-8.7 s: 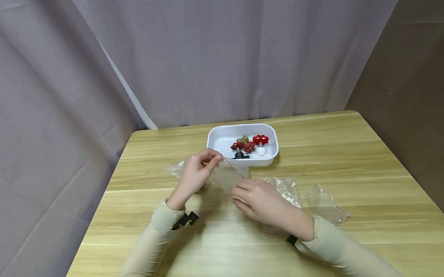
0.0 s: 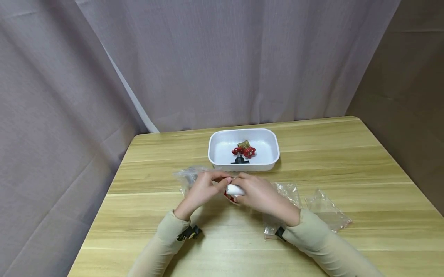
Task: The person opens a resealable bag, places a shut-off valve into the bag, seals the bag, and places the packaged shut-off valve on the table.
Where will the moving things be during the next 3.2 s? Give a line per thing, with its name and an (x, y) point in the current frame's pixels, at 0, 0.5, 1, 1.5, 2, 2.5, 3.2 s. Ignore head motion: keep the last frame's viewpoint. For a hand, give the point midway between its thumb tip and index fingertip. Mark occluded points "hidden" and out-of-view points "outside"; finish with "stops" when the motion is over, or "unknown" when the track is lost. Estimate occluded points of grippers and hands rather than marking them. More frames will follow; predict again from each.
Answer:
left hand: (239, 178) (239, 179) (235, 182) (230, 184) (228, 185) (227, 182) (227, 178)
right hand: (240, 191) (239, 189) (247, 185) (252, 183) (252, 184) (254, 179) (256, 175)

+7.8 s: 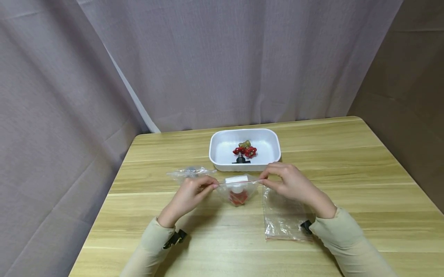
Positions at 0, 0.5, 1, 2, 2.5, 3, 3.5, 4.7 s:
white shut-off valve with red handwheel: (238, 189) (237, 189) (238, 189) (237, 200) (237, 201) (237, 199) (235, 193) (237, 189)
right hand: (266, 181) (265, 182) (264, 180) (233, 187) (233, 187) (235, 187) (240, 185) (252, 183)

